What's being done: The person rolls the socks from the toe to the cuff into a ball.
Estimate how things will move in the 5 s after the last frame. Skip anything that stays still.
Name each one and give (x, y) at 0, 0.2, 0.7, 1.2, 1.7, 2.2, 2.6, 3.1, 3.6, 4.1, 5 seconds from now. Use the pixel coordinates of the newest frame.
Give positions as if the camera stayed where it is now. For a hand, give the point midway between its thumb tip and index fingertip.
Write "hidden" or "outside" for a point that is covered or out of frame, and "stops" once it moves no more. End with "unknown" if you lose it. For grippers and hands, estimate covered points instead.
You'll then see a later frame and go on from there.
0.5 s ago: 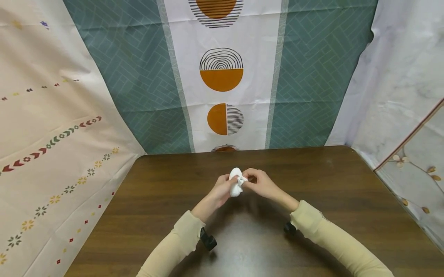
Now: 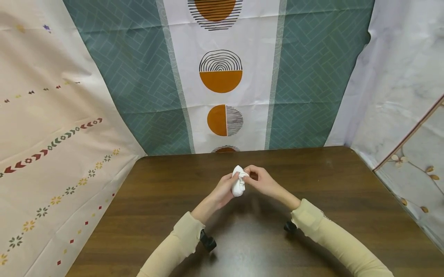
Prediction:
rolled white sock bundle: (238, 181) (240, 180) (241, 178) (241, 179) (243, 179) (236, 176) (240, 177) (247, 186) (252, 188) stops
left hand: (240, 175) (241, 174) (242, 172) (239, 169) (244, 172) (235, 168) (237, 174) (243, 184) (246, 184) (247, 186) (251, 183)
right hand: (240, 178) (245, 177) (245, 173) (244, 173) (248, 176) (238, 182) (244, 181) (251, 182) (256, 184) (256, 184) (251, 188)

